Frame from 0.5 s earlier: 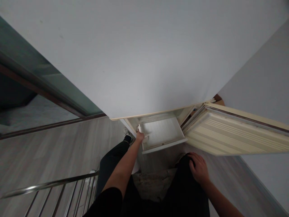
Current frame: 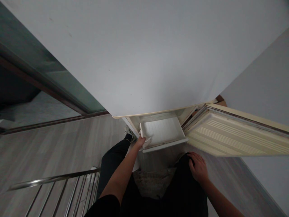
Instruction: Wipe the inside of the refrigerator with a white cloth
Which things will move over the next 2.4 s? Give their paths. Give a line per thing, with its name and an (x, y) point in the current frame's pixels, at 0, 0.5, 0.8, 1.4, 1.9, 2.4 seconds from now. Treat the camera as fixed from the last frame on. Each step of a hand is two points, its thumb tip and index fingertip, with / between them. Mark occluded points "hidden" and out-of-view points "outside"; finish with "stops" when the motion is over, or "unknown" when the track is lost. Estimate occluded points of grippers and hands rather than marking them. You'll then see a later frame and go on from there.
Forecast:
white cloth: (145, 139) (143, 143) (156, 147) (164, 131) (175, 122) (172, 120)
white plastic refrigerator drawer: (163, 133) (163, 133) (163, 133) (159, 129) (157, 127) (154, 124)
left hand: (147, 135)/(146, 136) (145, 143)/(144, 141) (157, 154)/(160, 145) (165, 139)/(172, 133) (176, 132)/(181, 131) (174, 128)/(175, 124)

